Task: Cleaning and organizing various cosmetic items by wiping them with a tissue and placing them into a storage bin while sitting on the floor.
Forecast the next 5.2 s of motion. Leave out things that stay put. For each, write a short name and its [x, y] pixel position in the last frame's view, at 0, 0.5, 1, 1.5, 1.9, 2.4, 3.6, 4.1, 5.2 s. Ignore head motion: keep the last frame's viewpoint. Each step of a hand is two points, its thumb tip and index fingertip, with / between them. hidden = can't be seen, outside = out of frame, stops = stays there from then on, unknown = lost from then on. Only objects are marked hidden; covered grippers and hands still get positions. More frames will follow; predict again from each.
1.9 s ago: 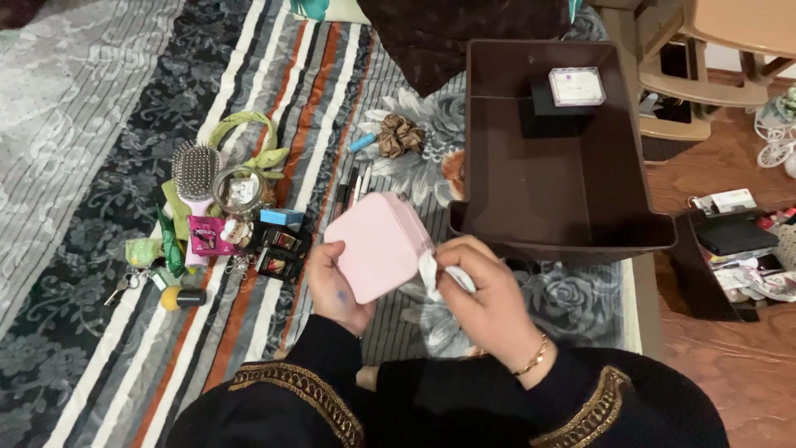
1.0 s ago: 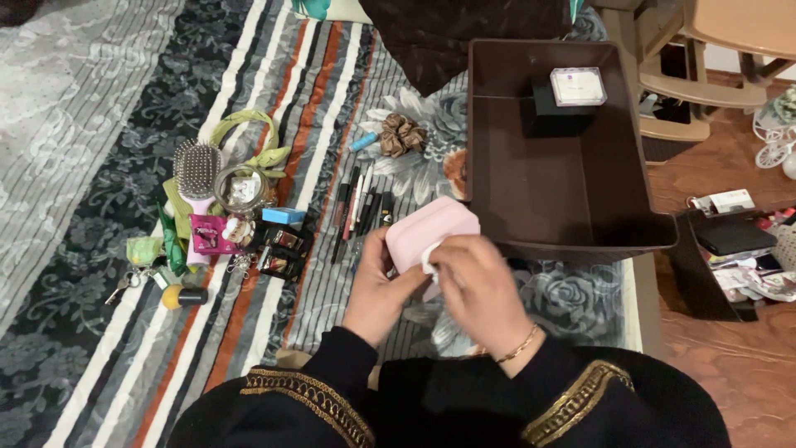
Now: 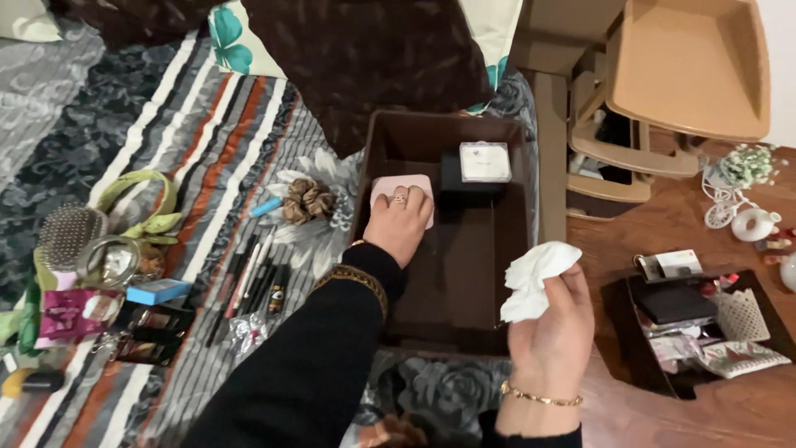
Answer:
pink square case: [402, 199] [411, 184] [406, 188] stops
white tissue: [535, 279] [526, 265] [535, 265] [505, 275] [419, 311] [288, 435] outside [173, 397] hidden
black and red sachet strip: [153, 333] [153, 333] [153, 333] [153, 333] [153, 333] [153, 333] [153, 333] [175, 313] outside
left hand: [418, 212]/[420, 197] [413, 224]/[411, 207] [440, 234]/[448, 196] [373, 265]/[376, 227] [332, 295]/[327, 284] [266, 354]/[267, 328] [35, 352]/[44, 334] [170, 346]/[180, 347] outside/[162, 436]
right hand: [539, 272]/[557, 259] [531, 262]/[531, 251] [534, 264]/[538, 255] [500, 263]/[506, 247] [415, 270]/[414, 259] [314, 356]/[305, 352] [276, 410]/[270, 393] [234, 365]/[236, 359] [190, 378]/[190, 341]

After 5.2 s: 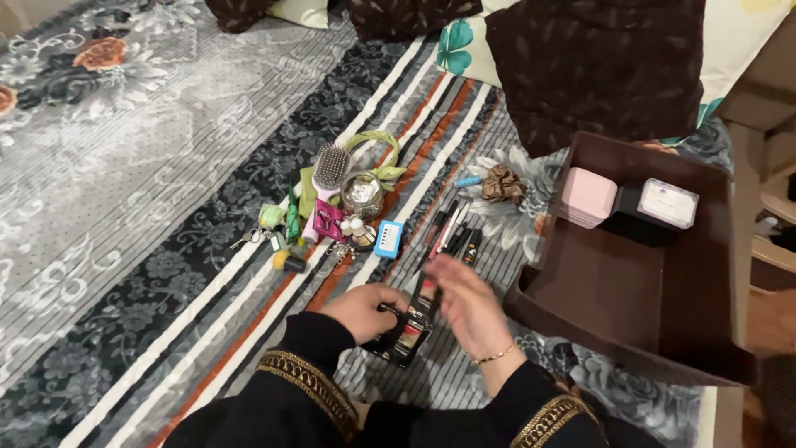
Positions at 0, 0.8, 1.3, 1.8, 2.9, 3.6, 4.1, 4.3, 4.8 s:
black and red sachet strip: [409, 327] [425, 294] [403, 327] [411, 312] [391, 304] [395, 327] [395, 337] [395, 335] [375, 305]
left hand: [390, 323]/[406, 318] [390, 306]/[403, 297] [405, 319]/[405, 319] [401, 296]/[403, 305] [397, 269]/[401, 272] [402, 312]/[407, 304] [406, 328]/[406, 302] [403, 323]/[405, 298] [378, 294]/[380, 269]
right hand: [441, 279]/[438, 254] [432, 291]/[434, 264] [413, 305]/[403, 310] [416, 290]/[412, 302] [406, 298]/[413, 282] [419, 301]/[422, 254] [412, 320]/[411, 326] [413, 315]/[410, 322] [449, 284]/[445, 291]

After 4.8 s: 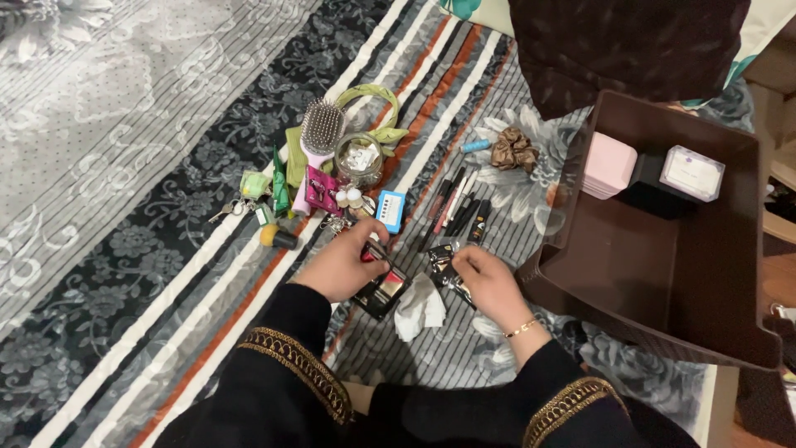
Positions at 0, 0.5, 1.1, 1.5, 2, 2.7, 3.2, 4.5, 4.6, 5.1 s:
black and red sachet strip: [379, 284] [405, 258] [423, 326] [422, 324] [423, 296] [431, 256] [431, 259] [425, 242] [424, 257] [428, 272]
left hand: [383, 272]/[384, 244] [399, 239]/[392, 222] [422, 282]/[426, 279] [419, 278]/[415, 289] [407, 254]/[405, 259] [422, 258]/[415, 251] [420, 244]/[416, 256] [425, 233]/[420, 244] [427, 247]/[420, 256] [416, 250]/[418, 269]
right hand: [457, 258]/[453, 265] [421, 290]/[413, 275] [428, 300]/[428, 311] [430, 288]/[438, 308] [444, 261]/[437, 268] [442, 257]/[443, 254] [446, 258]/[447, 253] [432, 263]/[435, 257] [436, 260]/[435, 253] [433, 257]/[433, 262]

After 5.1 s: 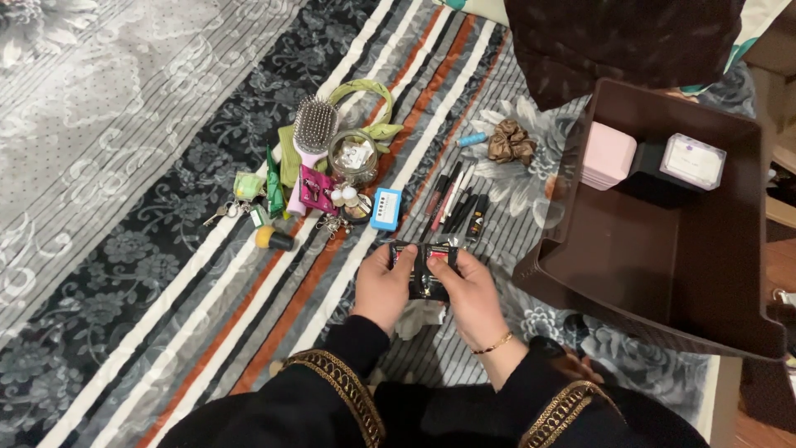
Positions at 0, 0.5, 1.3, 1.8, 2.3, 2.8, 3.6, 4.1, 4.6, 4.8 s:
black and red sachet strip: [423, 269] [423, 270] [432, 255] [419, 265] [421, 265] [413, 269] [409, 279] [405, 305] stops
left hand: [410, 247]/[414, 266] [408, 251]/[414, 269] [437, 263]/[433, 262] [416, 234]/[423, 252] [421, 241]/[425, 255] [422, 245]/[417, 263] [422, 288]/[410, 282] [404, 298]/[399, 303] [407, 288]/[411, 295] [403, 284]/[407, 294]
right hand: [427, 253]/[428, 258] [431, 254]/[432, 258] [452, 226]/[454, 245] [422, 265]/[426, 252] [428, 265]/[431, 247] [430, 260]/[431, 256] [444, 249]/[434, 246] [421, 296]/[416, 290] [422, 290]/[421, 294] [425, 287]/[422, 290]

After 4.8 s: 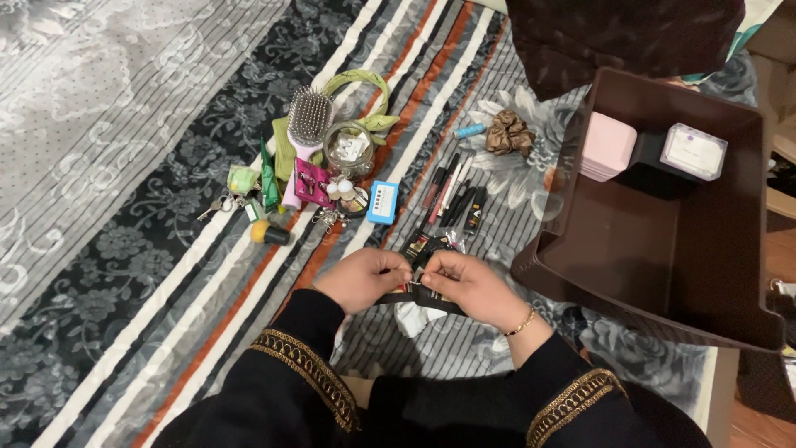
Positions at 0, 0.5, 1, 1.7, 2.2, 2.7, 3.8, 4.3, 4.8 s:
white tissue: [417, 319] [417, 319] [408, 293] [408, 362] [467, 319] [468, 286] [461, 284] [463, 278] [470, 287]
black and red sachet strip: [412, 292] [381, 269] [380, 245] [396, 265] [409, 281] [429, 292] [396, 260] [403, 256] [404, 257]
black and red sachet: [438, 296] [452, 274] [447, 229] stops
left hand: [406, 276]/[409, 286] [379, 257]/[383, 263] [387, 220]/[381, 225] [389, 255]/[423, 245] [382, 247]/[412, 237] [421, 249]/[440, 239] [432, 254]/[423, 240] [440, 262]/[423, 226] [433, 265]/[426, 234]
right hand: [427, 278]/[425, 282] [449, 251]/[448, 255] [391, 308]/[411, 283] [415, 319]/[401, 294] [475, 280]/[480, 281] [464, 259]/[460, 247] [467, 269]/[485, 201] [463, 271]/[459, 235] [466, 271]/[474, 268]

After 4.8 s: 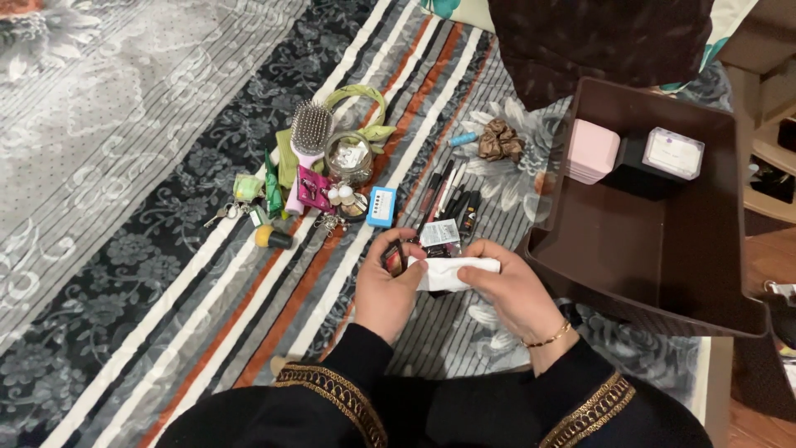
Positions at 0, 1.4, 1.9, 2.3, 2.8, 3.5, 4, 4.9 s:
white tissue: [449, 273] [435, 273] [435, 269] [565, 267] outside outside stops
black and red sachet strip: [396, 259] [412, 264] [398, 270] hidden hidden [608, 232] [627, 245] [633, 226]
left hand: [423, 266]/[416, 236] [404, 245]/[417, 226] [398, 255]/[414, 237] [507, 221]/[509, 215] [642, 183]/[607, 211] [605, 248]/[603, 219] [616, 257]/[613, 242] [593, 272]/[628, 240]
right hand: [456, 272]/[463, 269] [442, 280]/[426, 254] [457, 275]/[432, 258] [599, 236]/[568, 237] outside outside stops

